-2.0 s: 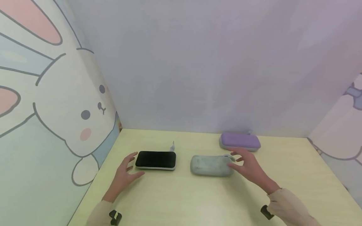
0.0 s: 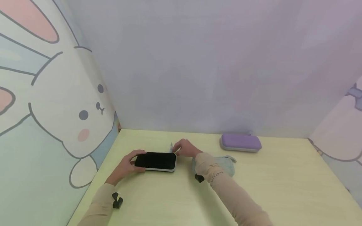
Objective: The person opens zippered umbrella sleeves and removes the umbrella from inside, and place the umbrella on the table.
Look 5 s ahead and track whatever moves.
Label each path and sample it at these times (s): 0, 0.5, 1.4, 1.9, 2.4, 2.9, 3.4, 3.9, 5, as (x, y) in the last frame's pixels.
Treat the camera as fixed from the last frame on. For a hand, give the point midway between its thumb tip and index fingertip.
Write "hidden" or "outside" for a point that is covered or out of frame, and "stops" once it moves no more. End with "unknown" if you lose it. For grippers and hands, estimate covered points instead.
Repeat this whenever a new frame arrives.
right hand: (174, 154) (174, 155) (174, 154) (176, 155) (178, 157) (179, 157) (180, 158) (180, 159) (180, 161)

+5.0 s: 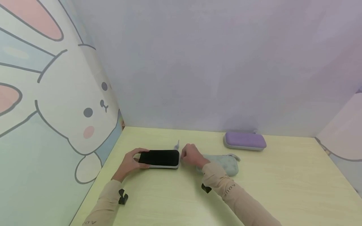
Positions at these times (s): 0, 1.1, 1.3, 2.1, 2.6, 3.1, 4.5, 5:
right hand: (183, 159) (183, 165) (183, 166) (181, 170) (182, 175) (176, 175) (172, 179) (169, 178)

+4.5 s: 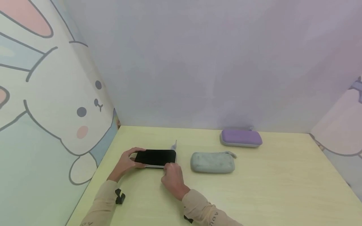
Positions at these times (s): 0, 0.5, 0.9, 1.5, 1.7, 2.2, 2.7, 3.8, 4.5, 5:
left hand: (143, 160) (144, 159) (144, 160) (144, 159) (144, 159) (145, 161) (146, 163) (148, 165) stops
right hand: (169, 178) (166, 177) (160, 177) (157, 176) (156, 176) (156, 171) (158, 169) (160, 168) (162, 169) (163, 170)

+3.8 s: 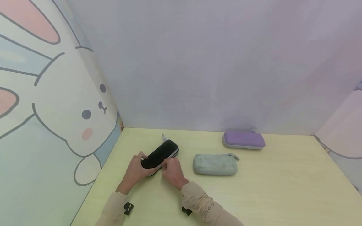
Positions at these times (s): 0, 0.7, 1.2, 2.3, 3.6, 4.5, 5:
left hand: (150, 166) (150, 167) (151, 167) (154, 164) (153, 161) (153, 159) (153, 158)
right hand: (163, 169) (164, 171) (165, 171) (164, 175) (162, 176) (167, 176) (169, 176)

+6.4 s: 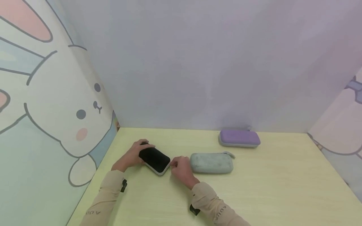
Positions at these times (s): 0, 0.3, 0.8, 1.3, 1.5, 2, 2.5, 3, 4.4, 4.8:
right hand: (172, 168) (172, 168) (173, 168) (173, 171) (173, 172) (173, 174) (170, 174) (170, 174) (164, 176) (160, 177)

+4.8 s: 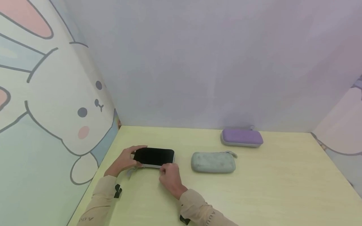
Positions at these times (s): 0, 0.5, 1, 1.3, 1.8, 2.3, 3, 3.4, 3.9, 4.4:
black zippered umbrella case: (154, 158) (154, 157) (154, 157) (154, 157) (154, 157) (154, 157) (154, 158) (156, 158) (156, 161) (155, 166)
black folded umbrella: hidden hidden hidden hidden hidden hidden hidden hidden (162, 150) (156, 154)
left hand: (142, 158) (142, 158) (142, 157) (142, 158) (142, 158) (142, 158) (143, 159) (153, 159) (153, 162) (151, 170)
right hand: (162, 176) (159, 176) (150, 175) (147, 175) (144, 173) (155, 172) (175, 153) (176, 153) (177, 152) (169, 152)

